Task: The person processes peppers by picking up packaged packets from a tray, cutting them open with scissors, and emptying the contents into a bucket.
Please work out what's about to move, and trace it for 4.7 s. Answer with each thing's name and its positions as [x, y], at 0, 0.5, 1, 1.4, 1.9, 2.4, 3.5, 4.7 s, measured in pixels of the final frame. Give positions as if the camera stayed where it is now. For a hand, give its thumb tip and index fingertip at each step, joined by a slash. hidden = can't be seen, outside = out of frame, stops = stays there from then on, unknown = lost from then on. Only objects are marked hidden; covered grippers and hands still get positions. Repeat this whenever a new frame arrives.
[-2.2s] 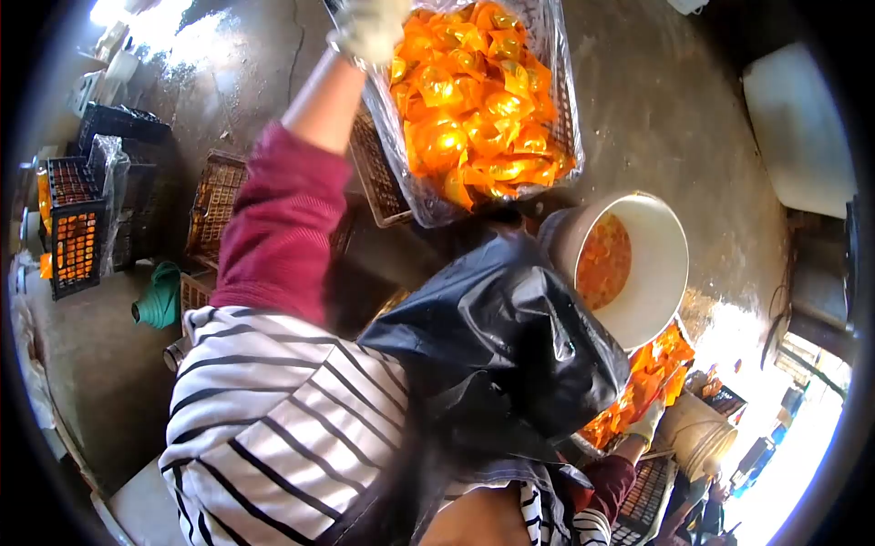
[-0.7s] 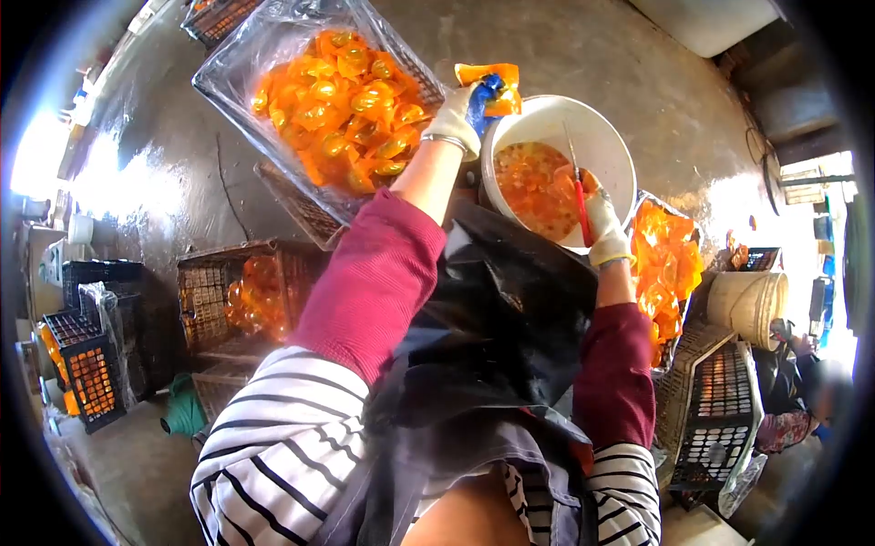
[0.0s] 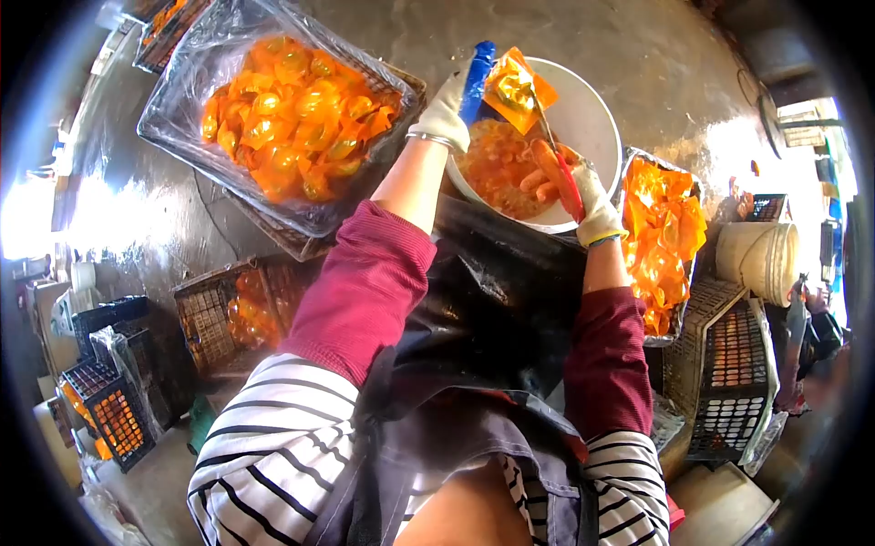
red-handled scissors: [558, 154] [563, 162] [588, 148] [585, 158] [653, 267] [642, 285] [666, 287] [659, 297]
orange pepper packet: [517, 90] [542, 97] [587, 83] [574, 93] [676, 231] [670, 256] [660, 237] [667, 235]
left hand: [489, 53]/[505, 66] [531, 75]/[529, 75] [522, 62]/[536, 74] [554, 102]/[544, 98] [657, 157]/[654, 157] [468, 102]/[476, 96] [664, 205]/[671, 184] [666, 222]/[660, 216]
right hand: [545, 146]/[533, 151] [548, 143]/[539, 146] [580, 139]/[563, 140] [567, 161]/[562, 155] [649, 258]/[633, 264] [643, 275]/[629, 271] [662, 285]/[653, 287] [651, 288]/[649, 278]

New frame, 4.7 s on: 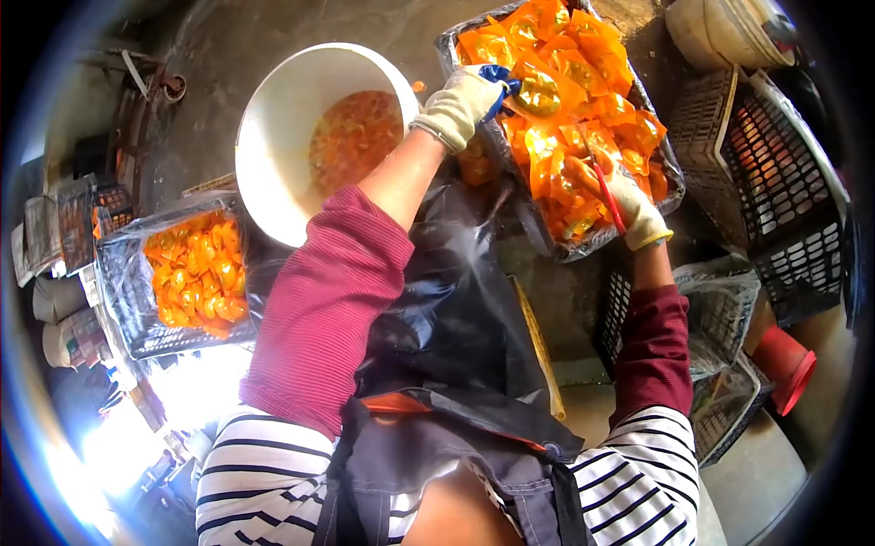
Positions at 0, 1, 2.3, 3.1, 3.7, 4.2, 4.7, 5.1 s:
red-handled scissors: [599, 173] [588, 150] [359, 143] [332, 171] [330, 156] [291, 185] [299, 183] [301, 179]
orange pepper packet: hidden hidden hidden [213, 191] [245, 136] [209, 168] [250, 146] [257, 147]
left hand: [518, 81]/[511, 79] [531, 99]/[532, 107] [238, 264]/[240, 262] [193, 195]/[207, 171] [233, 179]/[254, 157] [204, 205]/[211, 180] [255, 170]/[262, 171] [244, 173]/[250, 170]
right hand: [575, 172]/[570, 157] [574, 170]/[565, 170] [326, 137]/[337, 130] [321, 182]/[314, 166] [316, 171]/[317, 158] [284, 201]/[288, 177] [289, 192]/[293, 185] [291, 197]/[299, 180]

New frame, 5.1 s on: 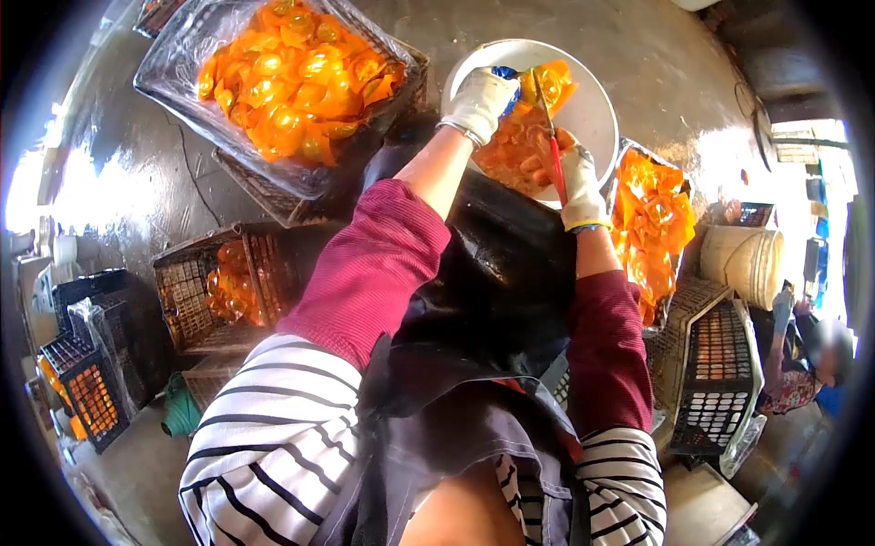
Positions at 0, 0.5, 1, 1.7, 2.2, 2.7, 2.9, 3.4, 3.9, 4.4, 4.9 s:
red-handled scissors: [552, 138] [558, 139] [553, 143] [554, 141] [555, 134] [573, 136] [592, 151] [598, 159] [585, 155] [569, 157] [547, 151]
orange pepper packet: [550, 87] [549, 90] [538, 88] [546, 87] [543, 89] [570, 78] [615, 86] hidden hidden hidden hidden
orange pepper packet: hidden hidden hidden hidden hidden hidden hidden hidden [332, 108] [358, 71] [526, 90]
left hand: [516, 82]/[502, 81] [519, 67]/[525, 64] [521, 81]/[509, 80] [530, 79]/[524, 80] [526, 101]/[508, 99] [536, 112]/[515, 112] [522, 88]/[495, 72] [342, 139]/[301, 126] [317, 99]/[319, 102] [341, 54]/[356, 43] [509, 56]/[525, 58]
right hand: [539, 139]/[539, 133] [540, 136]/[540, 137] [535, 142]/[540, 136] [560, 135]/[543, 124] [551, 138]/[559, 128] [566, 133]/[570, 123] [593, 126]/[586, 116] [611, 130]/[583, 124] [587, 136]/[571, 129] [577, 141]/[565, 131] [529, 144]/[523, 137]

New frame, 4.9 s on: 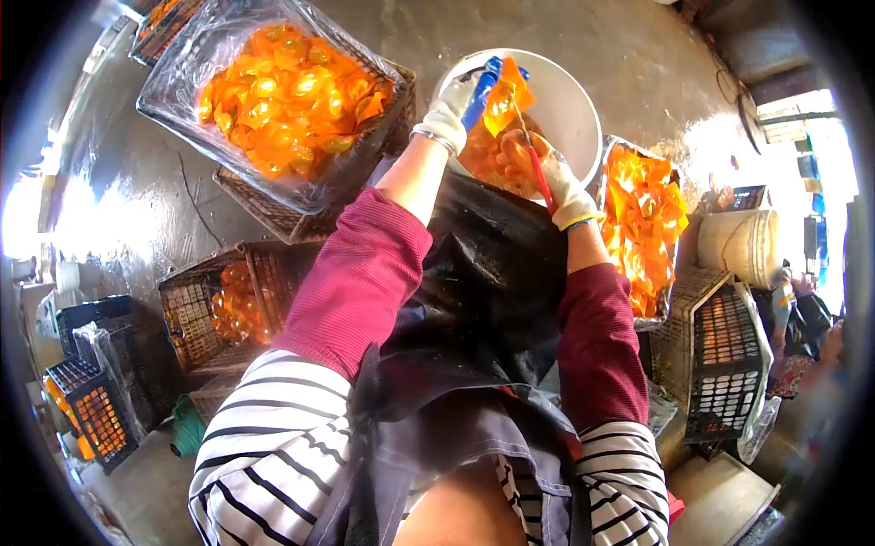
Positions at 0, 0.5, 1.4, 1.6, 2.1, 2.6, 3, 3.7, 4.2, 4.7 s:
red-handled scissors: [532, 152] [541, 150] [528, 152] [527, 146] [532, 144] [542, 149] [571, 146] [579, 158] [521, 150] [531, 146]
orange pepper packet: [507, 96] [515, 91] [510, 108] [502, 99] [518, 92] [522, 90] [578, 83] hidden hidden hidden
orange pepper packet: hidden hidden hidden hidden hidden hidden hidden [326, 122] [487, 95] [505, 88]
left hand: [488, 64]/[504, 66] [497, 104]/[489, 100] [494, 115]/[485, 120] [482, 93]/[475, 97] [507, 93]/[507, 79] [509, 103]/[506, 102] [425, 86]/[413, 76] [323, 107]/[321, 107] [480, 77]/[490, 71] [489, 103]/[482, 100]
right hand: [514, 146]/[508, 140] [531, 150]/[534, 138] [524, 142]/[527, 134] [520, 145]/[524, 138] [521, 140]/[516, 140] [545, 144]/[546, 132] [575, 127]/[562, 123] [587, 124]/[560, 120] [503, 145]/[499, 143] [518, 146]/[519, 136]

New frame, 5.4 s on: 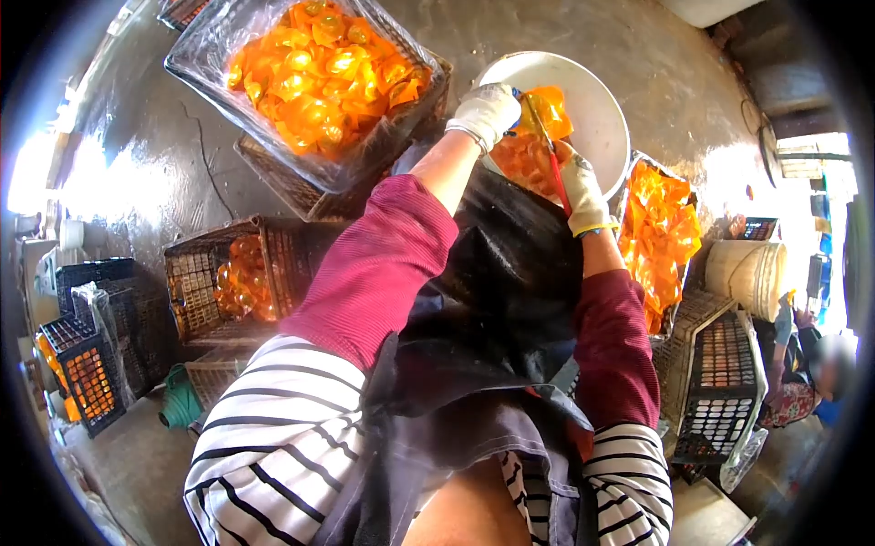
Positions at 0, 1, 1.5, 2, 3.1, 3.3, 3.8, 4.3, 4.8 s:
red-handled scissors: [552, 154] [571, 149] [622, 175] [608, 160] [554, 156] [558, 153] [563, 150] stops
orange pepper packet: [545, 113] [565, 100] [685, 165] hidden hidden hidden hidden hidden hidden
orange pepper packet: hidden hidden hidden [414, 88] [490, 61] [534, 91] [542, 92] [557, 111] [558, 106]
left hand: [510, 99]/[507, 96] [549, 115]/[542, 98] [437, 84]/[417, 64] [421, 99]/[416, 84] [467, 27]/[491, 34] [524, 57]/[542, 61] [544, 86]/[552, 85] [539, 115]/[526, 118] [550, 95]/[548, 93]
right hand: [541, 156]/[547, 147] [565, 147]/[567, 143] [650, 150]/[622, 137] [621, 135]/[594, 127] [531, 151]/[531, 141] [532, 150]/[533, 140] [560, 147]/[552, 142] [559, 149]/[560, 143] [553, 148]/[552, 147]

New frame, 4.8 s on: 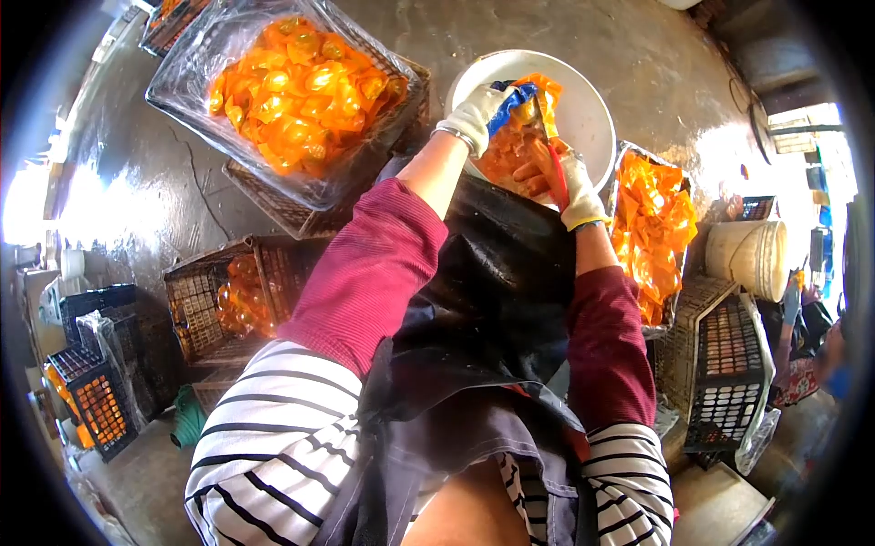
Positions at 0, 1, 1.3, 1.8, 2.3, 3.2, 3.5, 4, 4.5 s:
red-handled scissors: [551, 149] [555, 143] [592, 169] [595, 167] [589, 154] [537, 151] [541, 151] [546, 146] [549, 147]
orange pepper packet: [536, 104] [544, 95] [640, 105] hidden hidden hidden hidden hidden hidden
orange pepper packet: hidden hidden hidden hidden [307, 78] [524, 94] [521, 86] [536, 97] [541, 105]
left hand: [526, 94]/[524, 92] [545, 115]/[540, 124] [540, 125]/[528, 126] [345, 89]/[320, 56] [273, 66]/[298, 63] [515, 64]/[524, 64] [518, 74]/[519, 73] [525, 109]/[518, 111] [522, 107]/[511, 108]
right hand: [536, 147]/[535, 146] [549, 141]/[552, 130] [614, 135]/[593, 128] [627, 141]/[594, 124] [593, 124]/[567, 118] [517, 149]/[513, 141] [527, 150]/[524, 147] [541, 140]/[533, 133] [543, 147]/[536, 137]

